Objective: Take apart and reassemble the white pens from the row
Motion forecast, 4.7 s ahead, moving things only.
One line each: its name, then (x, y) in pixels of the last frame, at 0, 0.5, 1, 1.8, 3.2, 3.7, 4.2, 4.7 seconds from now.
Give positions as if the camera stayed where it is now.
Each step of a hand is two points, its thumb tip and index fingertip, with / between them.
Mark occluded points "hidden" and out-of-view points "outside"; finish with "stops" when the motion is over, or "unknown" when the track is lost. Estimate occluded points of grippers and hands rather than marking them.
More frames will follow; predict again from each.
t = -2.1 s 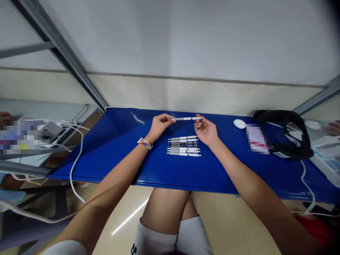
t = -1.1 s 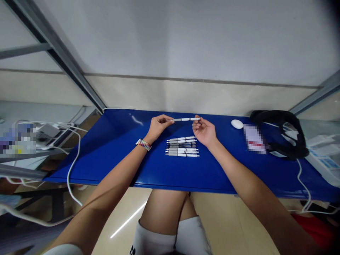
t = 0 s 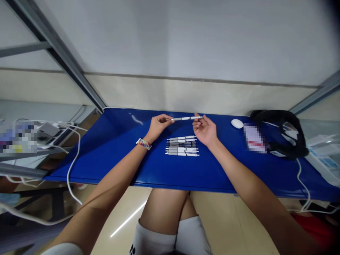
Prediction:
white pen with grey grip: (186, 118) (187, 118) (185, 130) (184, 135) stops
left hand: (175, 121)/(173, 120) (175, 121)/(173, 120) (179, 129)/(180, 128) (178, 136)/(181, 136) (176, 130)/(179, 130) (175, 131)/(177, 134) stops
right hand: (201, 115)/(198, 114) (201, 113)/(197, 114) (189, 129)/(188, 128) (188, 134)/(187, 135) (190, 129)/(186, 127) (191, 131)/(187, 129) (188, 133)/(184, 133) (187, 134)/(183, 136)

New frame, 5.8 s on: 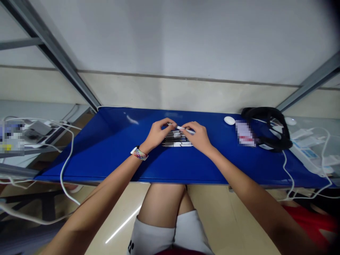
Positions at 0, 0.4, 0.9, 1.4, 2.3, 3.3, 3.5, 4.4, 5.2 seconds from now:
white pen with grey grip: (181, 128) (178, 116) (177, 119) (177, 120) (178, 118) (178, 117) stops
left hand: (175, 124)/(177, 127) (173, 116)/(173, 115) (170, 120)/(171, 120) (169, 120)/(169, 123) (168, 116)/(169, 120) (166, 116)/(165, 120) (164, 116)/(164, 116) (162, 115)/(162, 116) (161, 113)/(161, 118)
right hand: (181, 129)/(180, 131) (185, 114)/(186, 115) (186, 119)/(185, 118) (184, 121)/(184, 119) (187, 119)/(186, 117) (188, 118)/(187, 116) (189, 118)/(188, 115) (193, 117)/(193, 114) (199, 117)/(197, 115)

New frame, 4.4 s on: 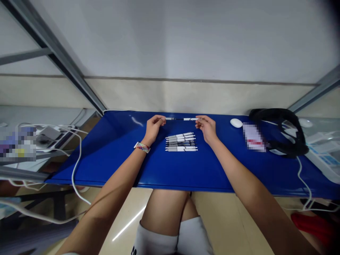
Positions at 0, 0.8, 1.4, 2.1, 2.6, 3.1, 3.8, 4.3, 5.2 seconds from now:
left hand: (165, 119)/(166, 119) (164, 117)/(164, 122) (164, 116)/(163, 123) (165, 116)/(164, 123) (169, 119)/(167, 130) (173, 124)/(172, 118) (172, 123)/(173, 119) (174, 128)/(173, 126) (173, 124)/(172, 121)
right hand: (198, 120)/(197, 118) (204, 120)/(202, 118) (204, 120)/(202, 118) (204, 119)/(202, 118) (192, 123)/(190, 120) (192, 123)/(190, 121) (191, 123)/(190, 121) (191, 123)/(190, 122) (196, 119)/(190, 118)

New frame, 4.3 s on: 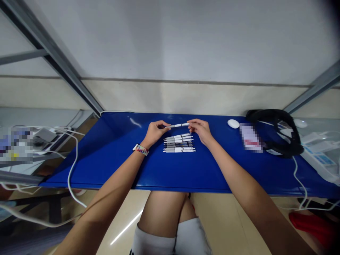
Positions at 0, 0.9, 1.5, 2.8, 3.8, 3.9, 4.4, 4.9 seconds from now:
right hand: (189, 124)/(188, 123) (193, 121)/(187, 119) (194, 119)/(189, 118) (194, 117)/(190, 118) (194, 120)/(192, 117) (195, 119)/(191, 116) (195, 119)/(193, 117) (194, 119)/(194, 118)

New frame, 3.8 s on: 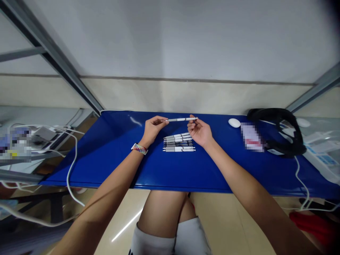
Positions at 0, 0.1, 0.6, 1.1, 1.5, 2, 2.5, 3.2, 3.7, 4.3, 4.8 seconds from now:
white pen with grey grip: (181, 120) (181, 118) (181, 120) (181, 120) (181, 120) (182, 120) (182, 119) (181, 119) (178, 120) (178, 132) (178, 132)
left hand: (169, 122)/(167, 120) (169, 122)/(167, 120) (170, 122)/(167, 120) (170, 123)/(168, 121) (171, 123)/(168, 121) (170, 123)/(168, 121) (171, 123)/(168, 121) (170, 123)/(168, 121) (169, 122)/(167, 120) (170, 132)/(172, 134) (171, 134)/(172, 135)
right hand: (195, 118)/(192, 115) (196, 117)/(192, 114) (195, 117)/(193, 115) (194, 117)/(194, 116) (195, 116)/(194, 115) (196, 117)/(194, 114) (197, 116)/(194, 114) (195, 117)/(194, 115) (190, 119)/(189, 118) (186, 130)/(184, 131) (187, 130)/(184, 133)

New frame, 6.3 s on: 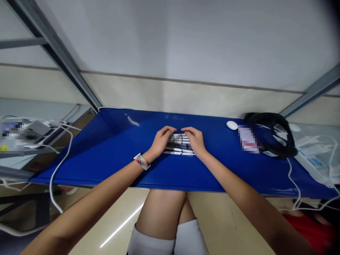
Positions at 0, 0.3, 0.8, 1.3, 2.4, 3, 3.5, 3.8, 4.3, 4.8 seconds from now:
white pen with grey grip: (178, 153) (178, 153) (177, 153) (178, 155) (177, 122) (179, 124) (177, 123) (178, 122) stops
left hand: (173, 130)/(176, 132) (172, 130)/(175, 133) (167, 127)/(170, 130) (167, 126)/(170, 129) (173, 124)/(174, 122) (173, 124)/(173, 125) (169, 117)/(168, 128) (171, 118)/(170, 127) (172, 121)/(171, 121) (174, 123)/(173, 119)
right hand: (186, 132)/(181, 131) (185, 133)/(180, 132) (178, 153)/(174, 154) (181, 156)/(177, 156) (187, 121)/(187, 121) (187, 123)/(187, 121) (186, 123)/(185, 121) (187, 122)/(186, 120) (189, 121)/(189, 119) (190, 120)/(189, 119)

